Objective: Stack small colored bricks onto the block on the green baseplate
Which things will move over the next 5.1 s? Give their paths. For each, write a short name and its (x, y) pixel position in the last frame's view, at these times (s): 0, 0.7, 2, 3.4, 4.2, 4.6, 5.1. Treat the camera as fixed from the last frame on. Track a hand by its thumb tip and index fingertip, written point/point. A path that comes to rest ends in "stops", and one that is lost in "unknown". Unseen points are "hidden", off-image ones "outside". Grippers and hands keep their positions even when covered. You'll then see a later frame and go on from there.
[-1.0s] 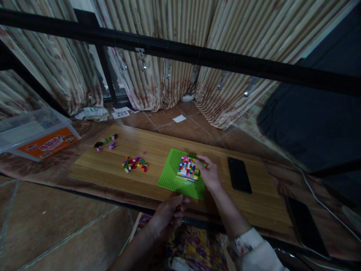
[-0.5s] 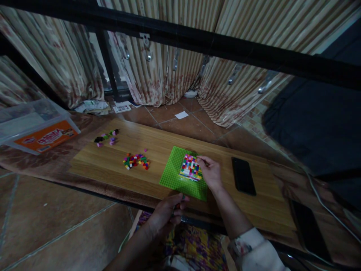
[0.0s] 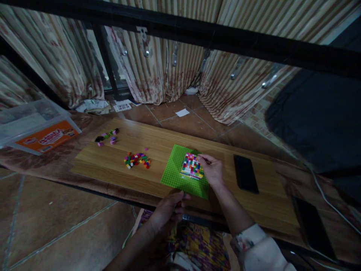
handful of small colored bricks: hidden (184, 198) hidden (180, 201) (182, 203) (180, 207) (177, 206)
small green brick: hidden (190, 186) (199, 159) hidden hidden hidden hidden
left hand: (184, 193)/(188, 198) (190, 185)/(191, 193) (186, 191)/(190, 194) (180, 187)/(187, 182) (182, 189)/(190, 185) (182, 193)/(188, 192) (179, 192)/(184, 191)
right hand: (198, 158)/(196, 156) (195, 192)/(191, 185) (200, 159)/(199, 159) (203, 199)/(199, 195) (197, 205)/(193, 202) (208, 187)/(204, 181) (203, 162)/(202, 159)

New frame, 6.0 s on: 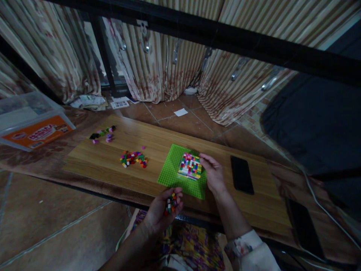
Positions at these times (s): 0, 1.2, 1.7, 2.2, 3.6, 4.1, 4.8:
handful of small colored bricks: (171, 203) (175, 202) (180, 204) (179, 206) (176, 206) (181, 206) (179, 211)
left hand: (176, 190)/(179, 189) (175, 187)/(184, 182) (180, 188)/(192, 183) (183, 191)/(189, 188) (181, 191)/(185, 190) (181, 189)/(191, 189) (187, 194)/(189, 200)
right hand: (202, 160)/(201, 155) (210, 176)/(207, 173) (188, 202)/(182, 197) (199, 189)/(195, 189) (200, 161)/(202, 158) (200, 185)/(195, 183) (194, 201)/(187, 200)

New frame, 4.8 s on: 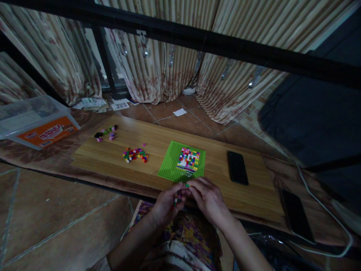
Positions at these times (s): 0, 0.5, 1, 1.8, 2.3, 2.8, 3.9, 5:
small lime brick: (187, 185) (190, 185) (201, 157) hidden hidden hidden hidden hidden
small dark green brick: hidden hidden hidden hidden hidden hidden (180, 179) (186, 152)
left hand: (184, 183)/(186, 189) (191, 185)/(188, 193) (183, 185)/(186, 187) (180, 187)/(183, 190) (183, 188)/(185, 190) (181, 186)/(184, 187) (179, 181)/(180, 187) (177, 185)/(181, 186)
right hand: (191, 188)/(185, 188) (192, 187)/(189, 188) (202, 159)/(202, 158) (198, 156)/(198, 153) (198, 156)/(198, 153) (201, 166)/(200, 165) (183, 183)/(178, 180) (187, 153)/(186, 153)

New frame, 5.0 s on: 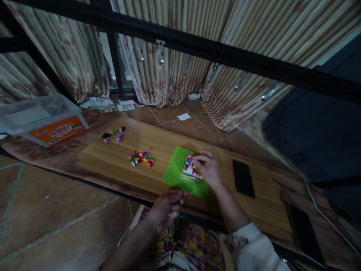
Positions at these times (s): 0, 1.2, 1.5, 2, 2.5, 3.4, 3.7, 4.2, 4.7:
handful of small colored bricks: hidden (169, 209) (176, 200) (176, 205) (174, 213) (170, 215) (170, 213) stops
small red brick: hidden hidden hidden hidden (204, 176) (193, 157) hidden hidden hidden
left hand: (184, 193)/(187, 195) (176, 194)/(181, 192) (175, 185)/(183, 182) (177, 185)/(188, 185) (182, 199)/(186, 199) stops
right hand: (193, 160)/(193, 159) (205, 165)/(204, 164) (197, 206)/(191, 203) (183, 210)/(178, 208) (206, 181)/(201, 176) (196, 161)/(193, 158) (198, 161)/(197, 156) (193, 160)/(194, 156) (193, 160)/(193, 156)

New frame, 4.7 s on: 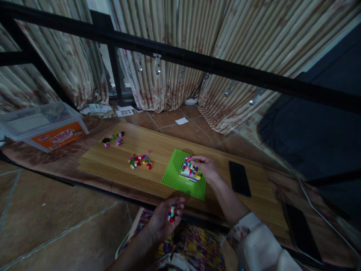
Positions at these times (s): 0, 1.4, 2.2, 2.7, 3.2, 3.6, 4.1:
handful of small colored bricks: (172, 214) (178, 203) (171, 209) stops
left hand: (179, 200)/(183, 200) (173, 183)/(187, 184) (177, 197)/(180, 195) stops
right hand: (190, 161)/(191, 158) (187, 198)/(182, 198) (198, 164)/(193, 163) (195, 165)/(192, 160) (197, 162)/(198, 157) (194, 162)/(194, 159) (193, 161)/(194, 160)

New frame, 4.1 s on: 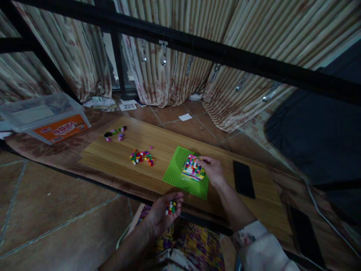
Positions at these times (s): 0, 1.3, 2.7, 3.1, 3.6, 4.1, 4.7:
handful of small colored bricks: (171, 207) (180, 206) hidden hidden hidden hidden hidden
small yellow brick: hidden hidden (185, 199) (184, 197) (185, 197) (187, 191) (200, 183)
left hand: (178, 195)/(182, 194) (180, 186)/(192, 189) (184, 199)/(186, 200) (183, 197)/(184, 200) (185, 198)/(186, 201) (186, 193)/(188, 193) (192, 192)/(193, 194)
right hand: (196, 160)/(197, 159) (187, 202)/(182, 201) (200, 163)/(200, 162) (198, 162)/(200, 160) (196, 162)/(199, 159) (203, 179)/(200, 176) (204, 185)/(201, 184)

